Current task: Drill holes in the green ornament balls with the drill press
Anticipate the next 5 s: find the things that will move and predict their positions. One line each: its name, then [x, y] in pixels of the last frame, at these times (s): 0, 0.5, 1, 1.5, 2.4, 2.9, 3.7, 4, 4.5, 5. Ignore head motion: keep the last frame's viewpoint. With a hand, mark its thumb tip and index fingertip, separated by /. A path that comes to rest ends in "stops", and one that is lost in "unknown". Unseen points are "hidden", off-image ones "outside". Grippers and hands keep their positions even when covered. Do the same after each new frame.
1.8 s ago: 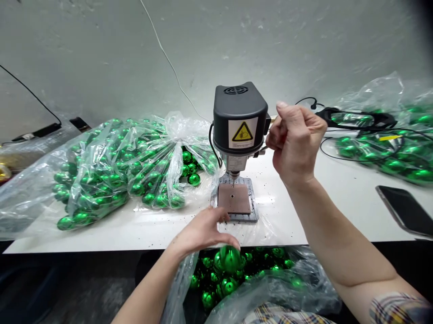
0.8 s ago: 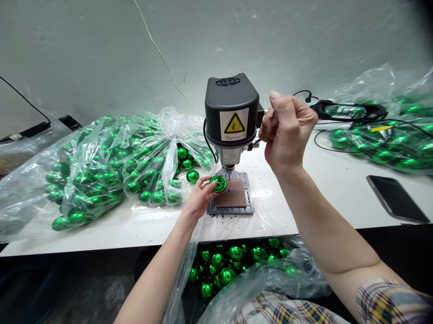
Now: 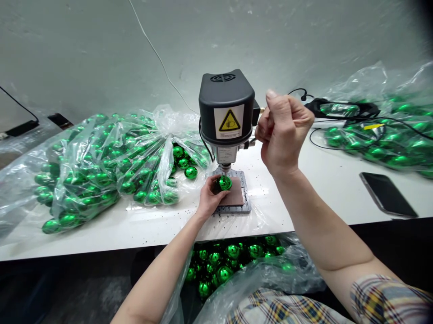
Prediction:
drill press feed lever: [253, 139] [253, 140] [253, 145] [254, 148] [253, 138] [255, 138] [256, 138] [255, 138] [254, 140] [254, 147]
green ornament ball: [225, 184] [226, 185] [226, 186] [226, 186] [249, 262] stops
green ornament ball: [191, 173] [191, 173] [191, 173] [191, 173] [188, 174] [205, 184] [225, 186] stops
left hand: [230, 191]/[222, 177] [232, 190]/[224, 177] [232, 192]/[224, 179] [232, 192]/[224, 179] [197, 181]/[198, 179] [207, 186]/[201, 173] [229, 194]/[223, 180] [231, 193]/[226, 179] stops
right hand: [270, 88]/[273, 128] [268, 96]/[275, 134] [266, 135]/[274, 165] [257, 159]/[272, 179] [264, 89]/[273, 128] [270, 86]/[272, 126] [271, 88]/[272, 126] [269, 89]/[271, 124] [272, 97]/[272, 133] [263, 151]/[274, 175]

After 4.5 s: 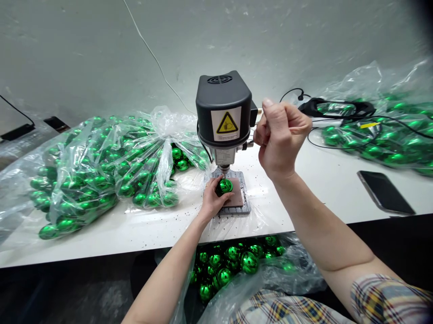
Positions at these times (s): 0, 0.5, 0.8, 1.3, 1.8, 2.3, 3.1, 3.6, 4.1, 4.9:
drill press feed lever: [252, 142] [252, 149] [252, 149] [252, 140] [251, 138] [253, 139] [253, 140] [252, 141] [250, 145] [252, 152]
green ornament ball: [225, 186] [224, 187] [224, 188] [218, 194] [188, 300] stops
green ornament ball: hidden hidden hidden hidden [176, 154] [202, 182] [222, 184] [225, 185] stops
left hand: [233, 193]/[225, 176] [232, 192]/[226, 177] [231, 193]/[224, 176] [228, 200]/[218, 184] [186, 170]/[188, 163] [197, 174]/[198, 174] [225, 188]/[218, 178] [231, 192]/[224, 179] stops
right hand: [269, 100]/[270, 135] [261, 152]/[273, 176] [255, 161]/[269, 181] [258, 94]/[266, 127] [260, 93]/[269, 127] [264, 90]/[271, 128] [268, 84]/[273, 127] [269, 91]/[272, 130] [266, 122]/[272, 156] [252, 170]/[272, 186]

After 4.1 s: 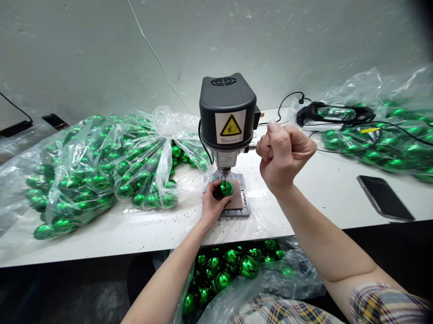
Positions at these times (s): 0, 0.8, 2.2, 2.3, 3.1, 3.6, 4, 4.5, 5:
green ornament ball: hidden hidden [194, 177] [202, 182] [221, 185] [224, 188] stops
left hand: [232, 196]/[222, 183] [231, 197]/[222, 183] [191, 173]/[192, 169] [199, 180]/[198, 176] [226, 192]/[219, 178] [230, 194]/[223, 182] stops
right hand: [271, 125]/[276, 159] [254, 173]/[275, 190] [264, 89]/[274, 124] [264, 92]/[274, 125] [266, 88]/[278, 124] [266, 93]/[277, 125] [268, 103]/[278, 137] [265, 154]/[277, 178] [267, 106]/[276, 140]

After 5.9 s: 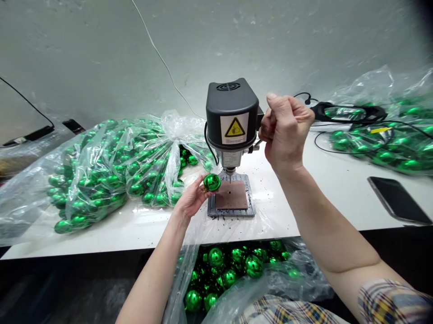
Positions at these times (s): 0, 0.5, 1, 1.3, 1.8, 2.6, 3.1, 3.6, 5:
green ornament ball: [212, 183] [224, 183] [230, 189] [231, 189] [232, 188] [230, 186] [226, 184] [232, 188] [227, 196]
left hand: [205, 175]/[211, 174] [229, 190]/[223, 177] [236, 193]/[227, 181] [238, 194]/[228, 182] [237, 194]/[228, 184] [236, 191]/[226, 183] [231, 189]/[223, 181] [237, 194]/[228, 183] [234, 204]/[226, 193]
right hand: [271, 88]/[276, 124] [271, 89]/[279, 127] [273, 90]/[281, 128] [270, 95]/[281, 129] [272, 121]/[278, 153] [269, 108]/[278, 141] [270, 99]/[278, 134] [271, 113]/[277, 145] [268, 105]/[276, 138]

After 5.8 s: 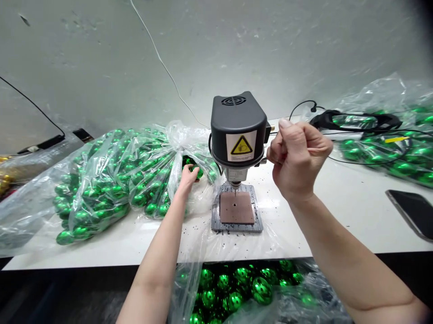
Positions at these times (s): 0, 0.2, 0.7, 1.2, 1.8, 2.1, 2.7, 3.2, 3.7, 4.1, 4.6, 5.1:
drill press feed lever: [266, 158] [267, 160] [270, 160] [269, 153] [270, 155] [268, 162] [268, 168] [267, 161] [266, 159] [267, 158] [271, 159] [269, 153]
green ornament ball: [198, 173] [209, 185] [225, 198] [234, 199] [237, 202] [236, 201] [236, 201] [234, 201] [207, 322] stops
green ornament ball: hidden hidden hidden hidden hidden hidden hidden hidden hidden [205, 182] [226, 200] [233, 199]
left hand: [201, 168]/[197, 167] [207, 179]/[204, 179] [230, 200]/[218, 194] [238, 206]/[231, 191] [241, 206]/[233, 195] [240, 206]/[233, 195] [241, 206]/[232, 195] [240, 206]/[231, 197] [210, 180]/[210, 177] [209, 181]/[204, 175] [229, 201]/[222, 190] [235, 201]/[228, 192]
right hand: [281, 122]/[288, 156] [281, 122]/[290, 156] [285, 114]/[288, 150] [279, 88]/[282, 124] [279, 93]/[288, 131] [283, 123]/[287, 158] [273, 181]/[289, 200] [281, 137]/[289, 169] [280, 117]/[291, 152] [281, 117]/[289, 152] [285, 102]/[289, 142] [276, 84]/[280, 118]

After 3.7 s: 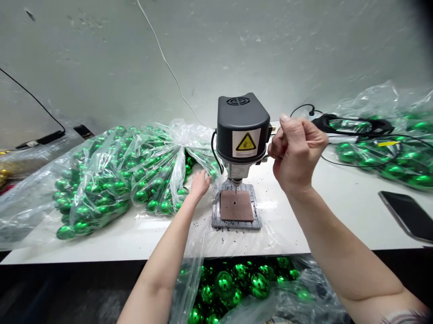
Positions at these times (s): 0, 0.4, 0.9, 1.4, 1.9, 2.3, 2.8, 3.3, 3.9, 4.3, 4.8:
green ornament ball: hidden [206, 180] [227, 197] [233, 197] [236, 198] [236, 198] [236, 197] [233, 199] [213, 274] stops
green ornament ball: hidden hidden [199, 188] [199, 188] [199, 188] [199, 188] [199, 188] [199, 188] [202, 186] [221, 204] [223, 202]
left hand: [211, 179]/[211, 176] [210, 179]/[205, 173] [230, 198]/[223, 188] [235, 199]/[228, 190] [241, 203]/[232, 193] [241, 204]/[232, 193] [242, 205]/[232, 193] [239, 205]/[229, 196] [206, 186]/[203, 180] [213, 191]/[218, 193] [216, 190]/[223, 196]
right hand: [281, 116]/[291, 150] [282, 116]/[289, 149] [287, 103]/[289, 141] [278, 87]/[281, 119] [276, 92]/[283, 124] [283, 139]/[289, 170] [271, 179]/[287, 197] [281, 131]/[287, 161] [281, 118]/[289, 150] [285, 114]/[289, 147] [283, 112]/[289, 143]

